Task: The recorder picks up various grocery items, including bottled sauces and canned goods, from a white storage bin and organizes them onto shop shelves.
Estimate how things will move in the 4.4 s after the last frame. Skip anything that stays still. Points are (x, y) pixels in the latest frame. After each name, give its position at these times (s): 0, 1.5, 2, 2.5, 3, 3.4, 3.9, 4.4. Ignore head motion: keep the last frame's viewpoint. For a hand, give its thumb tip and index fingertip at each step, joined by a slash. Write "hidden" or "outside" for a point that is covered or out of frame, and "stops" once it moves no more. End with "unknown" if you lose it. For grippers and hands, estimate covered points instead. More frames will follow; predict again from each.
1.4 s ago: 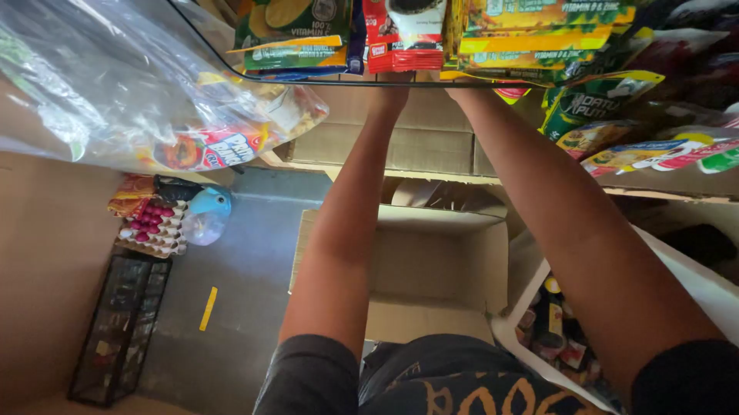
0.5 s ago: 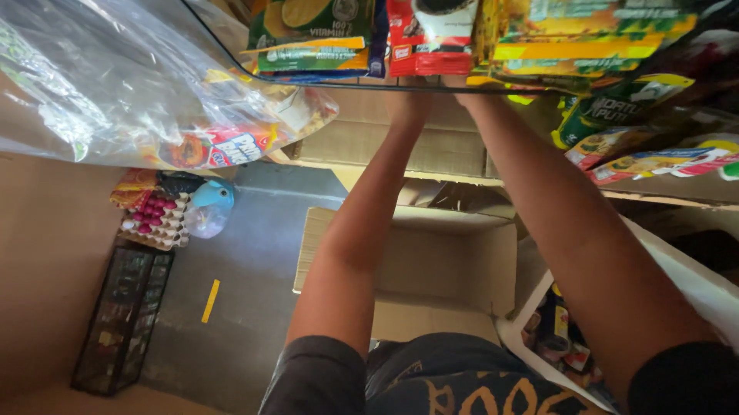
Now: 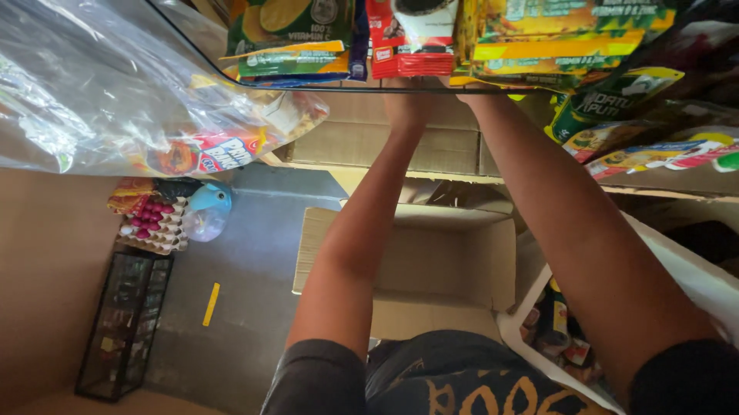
dark sauce bottle with yellow cap: hidden hidden (667, 308) (718, 369) (736, 324) (691, 309) (650, 272) (589, 247)
left hand: (419, 71)/(413, 62) (566, 276)/(570, 267) (712, 310)/(691, 289) outside (705, 388)/(665, 291) (685, 383)/(639, 310) (653, 354)/(616, 283) (564, 297)/(546, 246)
right hand: (435, 41)/(442, 37) (608, 331)/(605, 322) (623, 317)/(643, 288) (684, 393)/(664, 354) outside/(693, 312) (727, 298)/(708, 265) (636, 330)/(650, 265) (566, 297)/(575, 252)

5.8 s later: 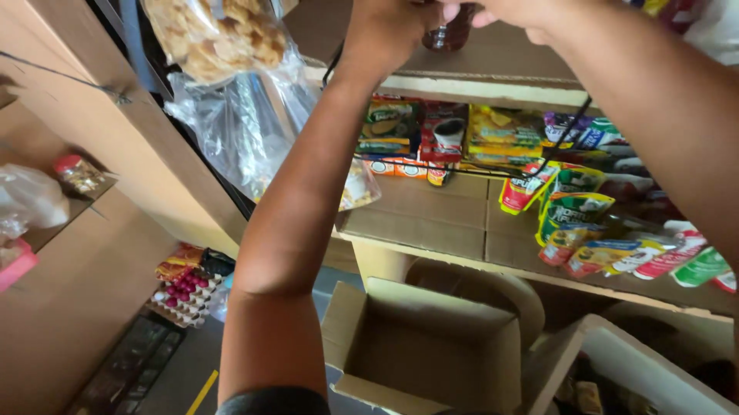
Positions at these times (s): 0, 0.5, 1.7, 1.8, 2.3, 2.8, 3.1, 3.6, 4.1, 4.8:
dark sauce bottle with yellow cap: (448, 21) (592, 229) hidden hidden hidden hidden hidden hidden hidden hidden
soy sauce bottle with red cap: hidden hidden hidden hidden hidden outside outside outside outside (629, 384)
left hand: (453, 8)/(439, 4) (540, 284)/(520, 207) (471, 196)/(469, 186) (469, 199)/(467, 188) (566, 328)/(576, 314) outside outside outside outside (604, 368)/(608, 366)
right hand: (599, 32)/(604, 27) (586, 303)/(592, 273) (466, 183)/(474, 171) (468, 184)/(475, 173) (582, 334)/(579, 323) outside outside outside outside outside/(650, 367)

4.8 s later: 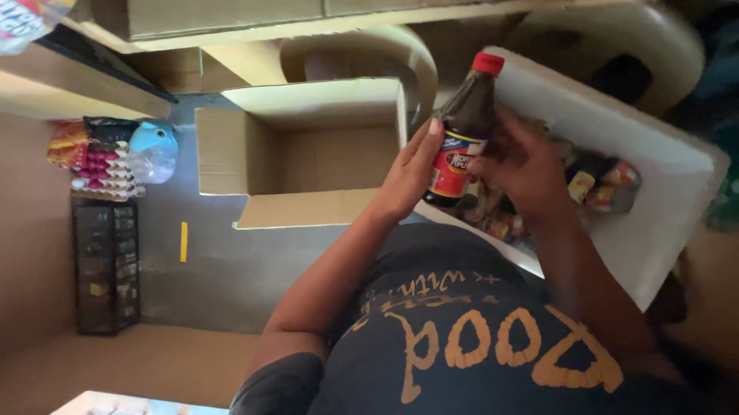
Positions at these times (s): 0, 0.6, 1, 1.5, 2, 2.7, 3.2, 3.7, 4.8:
soy sauce bottle with red cap: (463, 133) (340, 63) outside outside hidden hidden hidden hidden hidden
dark sauce bottle with yellow cap: hidden hidden hidden hidden hidden hidden hidden (559, 185) (615, 194)
left hand: (433, 125)/(452, 118) (344, 119)/(305, 51) outside outside outside outside (366, 93)/(371, 82) (509, 185)/(512, 178) (621, 137)/(616, 141)
right hand: (471, 167)/(485, 105) (352, 101)/(359, 27) outside outside outside outside (389, 107)/(388, 91) (526, 197)/(548, 181) (574, 204)/(556, 185)

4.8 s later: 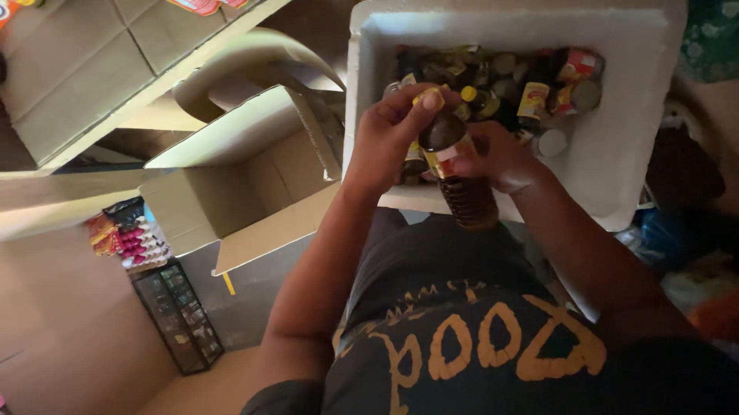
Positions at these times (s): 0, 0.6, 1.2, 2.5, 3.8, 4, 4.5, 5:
dark sauce bottle with yellow cap: (455, 161) (308, 179) (201, 187) (159, 173) (173, 173) (168, 176) (176, 163) (184, 153)
left hand: (432, 99)/(447, 95) (246, 102)/(274, 95) (179, 190)/(146, 104) (126, 200)/(72, 132) (142, 198)/(91, 128) (124, 202)/(88, 127) (154, 200)/(94, 126) (164, 188)/(101, 131)
right hand: (451, 169)/(439, 149) (346, 207)/(321, 175) (249, 225)/(246, 194) (212, 225)/(216, 196) (228, 220)/(230, 192) (227, 221)/(226, 194) (234, 210)/(238, 184) (255, 194)/(249, 165)

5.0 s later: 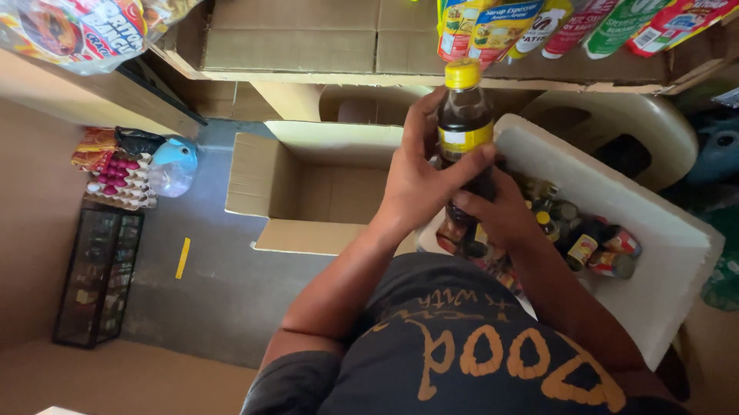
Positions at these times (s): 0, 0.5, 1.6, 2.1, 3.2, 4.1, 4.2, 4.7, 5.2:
dark sauce bottle with yellow cap: (465, 138) (412, 95) hidden hidden outside stops
dark sauce bottle with yellow cap: hidden hidden hidden hidden (550, 180) (556, 209) (568, 210) (641, 206) (630, 184)
left hand: (487, 154)/(448, 91) (433, 133)/(378, 87) outside (275, 4)/outside (441, 146)/(447, 130) (534, 219)/(529, 211) (530, 217)/(524, 209) (627, 211)/(608, 176) (602, 193)/(589, 139)
right hand: (458, 195)/(455, 172) (415, 159)/(426, 127) outside outside (449, 144)/(449, 138) (534, 230)/(551, 223) (542, 228)/(558, 220) (626, 231)/(578, 212) (586, 226)/(558, 195)

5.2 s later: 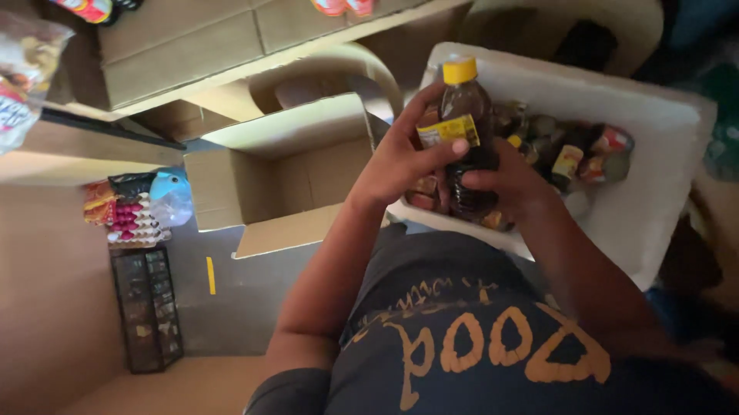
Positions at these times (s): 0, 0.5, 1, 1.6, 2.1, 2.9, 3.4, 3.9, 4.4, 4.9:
dark sauce bottle with yellow cap: (466, 138) (388, 122) (391, 118) (346, 89) (287, 75) outside hidden hidden hidden hidden
left hand: (462, 148)/(451, 87) (424, 140)/(403, 90) (396, 181)/(400, 107) (380, 156)/(346, 103) (321, 143)/(294, 100) (160, 18)/outside outside outside (313, 84)/(311, 70) (467, 179)/(453, 170)
right hand: (470, 182)/(448, 152) (396, 175)/(405, 122) (406, 146)/(386, 122) (394, 121)/(395, 103) (357, 100)/(354, 91) (166, 12)/outside outside outside (333, 90)/(332, 82) (470, 183)/(469, 173)

